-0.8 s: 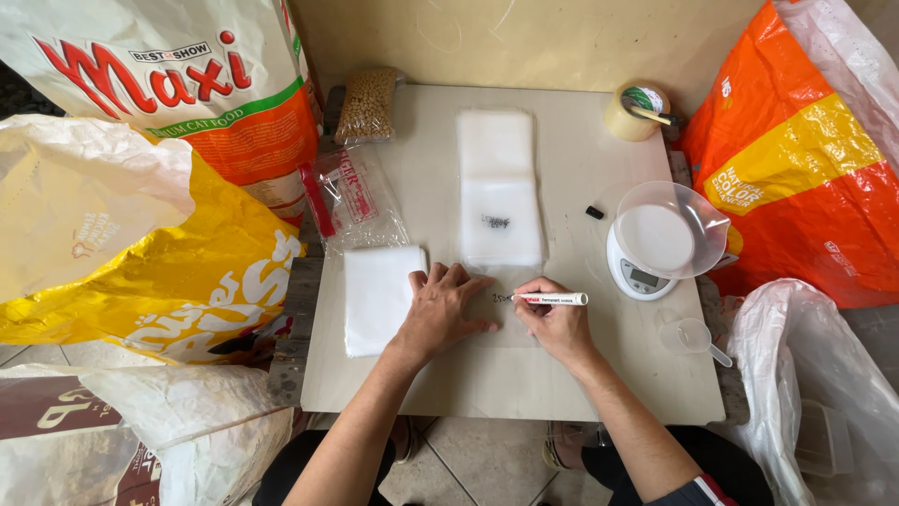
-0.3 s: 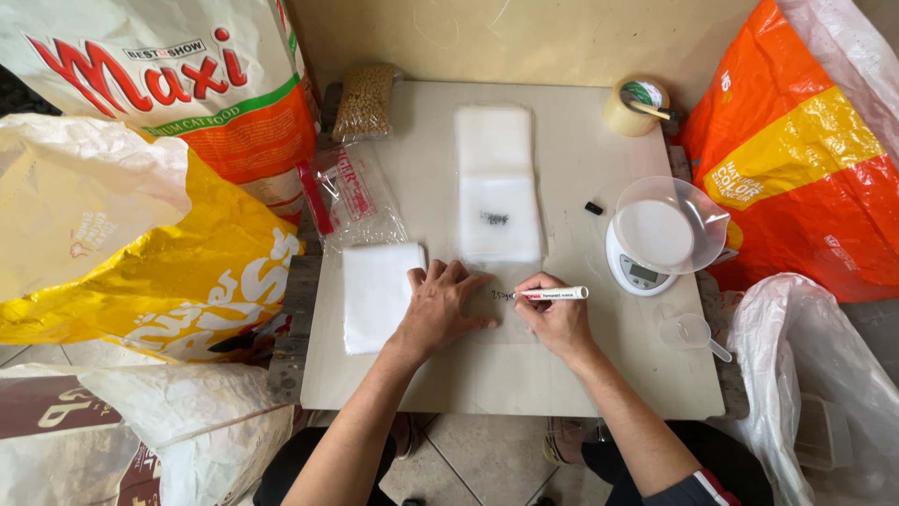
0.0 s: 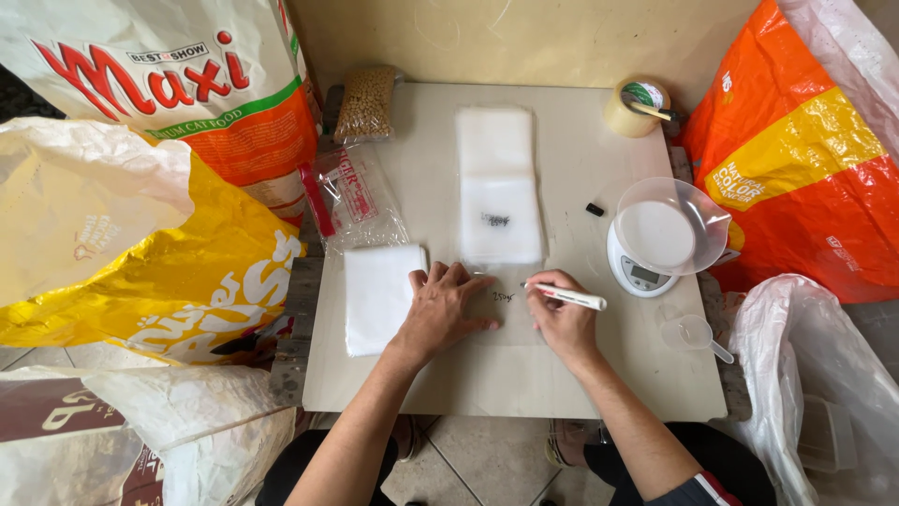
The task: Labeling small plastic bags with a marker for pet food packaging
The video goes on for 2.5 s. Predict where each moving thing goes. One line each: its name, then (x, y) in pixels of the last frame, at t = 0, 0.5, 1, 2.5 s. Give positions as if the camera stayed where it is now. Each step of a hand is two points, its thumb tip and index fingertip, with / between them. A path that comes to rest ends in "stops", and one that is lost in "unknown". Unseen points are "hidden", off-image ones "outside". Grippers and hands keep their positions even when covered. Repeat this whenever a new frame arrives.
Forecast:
white marker pen: (566, 295) (564, 278) (559, 273) (597, 269)
blank clear plastic bag: hidden hidden (522, 250) (496, 151)
left hand: (494, 325)/(490, 284) (503, 320)/(498, 299) (498, 290)/(491, 287) (492, 123)/(488, 98)
right hand: (535, 291)/(531, 281) (534, 270)/(554, 264) (535, 261)/(546, 256) (567, 257)/(583, 251)

